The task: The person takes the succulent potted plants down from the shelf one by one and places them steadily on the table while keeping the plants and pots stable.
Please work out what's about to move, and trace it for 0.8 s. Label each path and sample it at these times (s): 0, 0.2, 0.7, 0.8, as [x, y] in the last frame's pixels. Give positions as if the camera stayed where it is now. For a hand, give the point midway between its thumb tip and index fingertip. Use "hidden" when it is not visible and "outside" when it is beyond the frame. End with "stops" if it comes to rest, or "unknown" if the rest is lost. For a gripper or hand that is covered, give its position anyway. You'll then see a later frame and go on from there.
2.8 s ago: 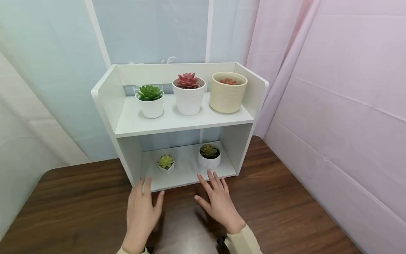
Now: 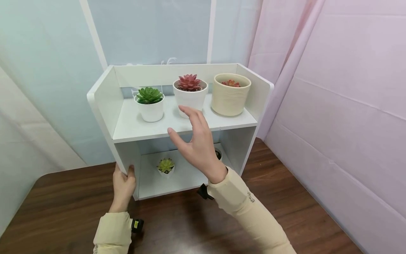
right hand: [176, 118] [172, 113] [159, 106] [158, 105]

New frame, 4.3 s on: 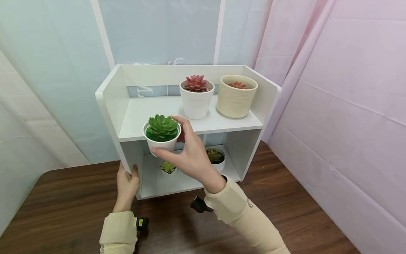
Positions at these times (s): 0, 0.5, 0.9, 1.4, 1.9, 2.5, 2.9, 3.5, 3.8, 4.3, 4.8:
green succulent in small white pot: [162, 135] [164, 144] [166, 152] [168, 161] [170, 170] [172, 178] [174, 182] [174, 193] [174, 197] [174, 202] [173, 206]
right hand: [165, 133] [167, 144] [168, 153] [170, 162] [172, 171] [173, 180] [175, 185] [176, 196] [176, 200] [175, 205] [175, 211]

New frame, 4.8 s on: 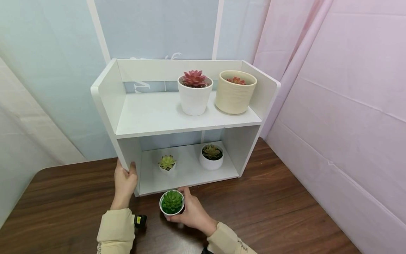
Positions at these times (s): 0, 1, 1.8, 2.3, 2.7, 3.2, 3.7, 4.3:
right hand: [173, 208] [173, 210] [173, 210] [177, 208] [180, 205] [184, 194] [192, 181] [200, 168]

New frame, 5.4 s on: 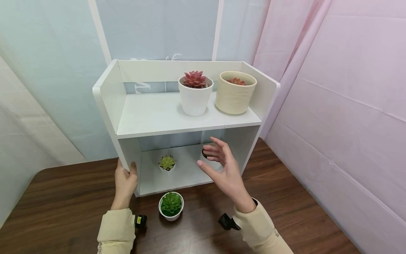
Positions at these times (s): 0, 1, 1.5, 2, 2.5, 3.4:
right hand: [206, 151] [205, 133] [204, 121] [206, 112] [207, 107] [203, 97]

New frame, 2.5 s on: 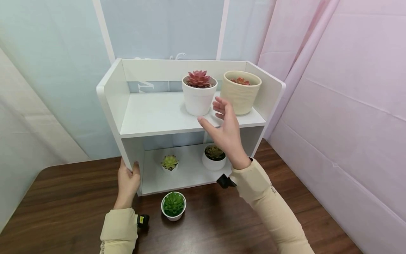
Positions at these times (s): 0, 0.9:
right hand: [210, 107] [207, 97]

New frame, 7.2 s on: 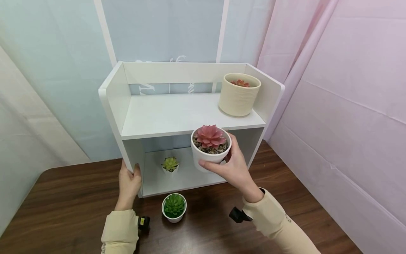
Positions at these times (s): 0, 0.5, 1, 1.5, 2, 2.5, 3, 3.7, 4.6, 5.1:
red succulent in white pot: [210, 147] [207, 157] [206, 165] [206, 176] [204, 183] [203, 188] [204, 191] stops
right hand: [213, 148] [209, 159] [208, 167] [207, 177] [206, 185] [205, 190] [206, 193] stops

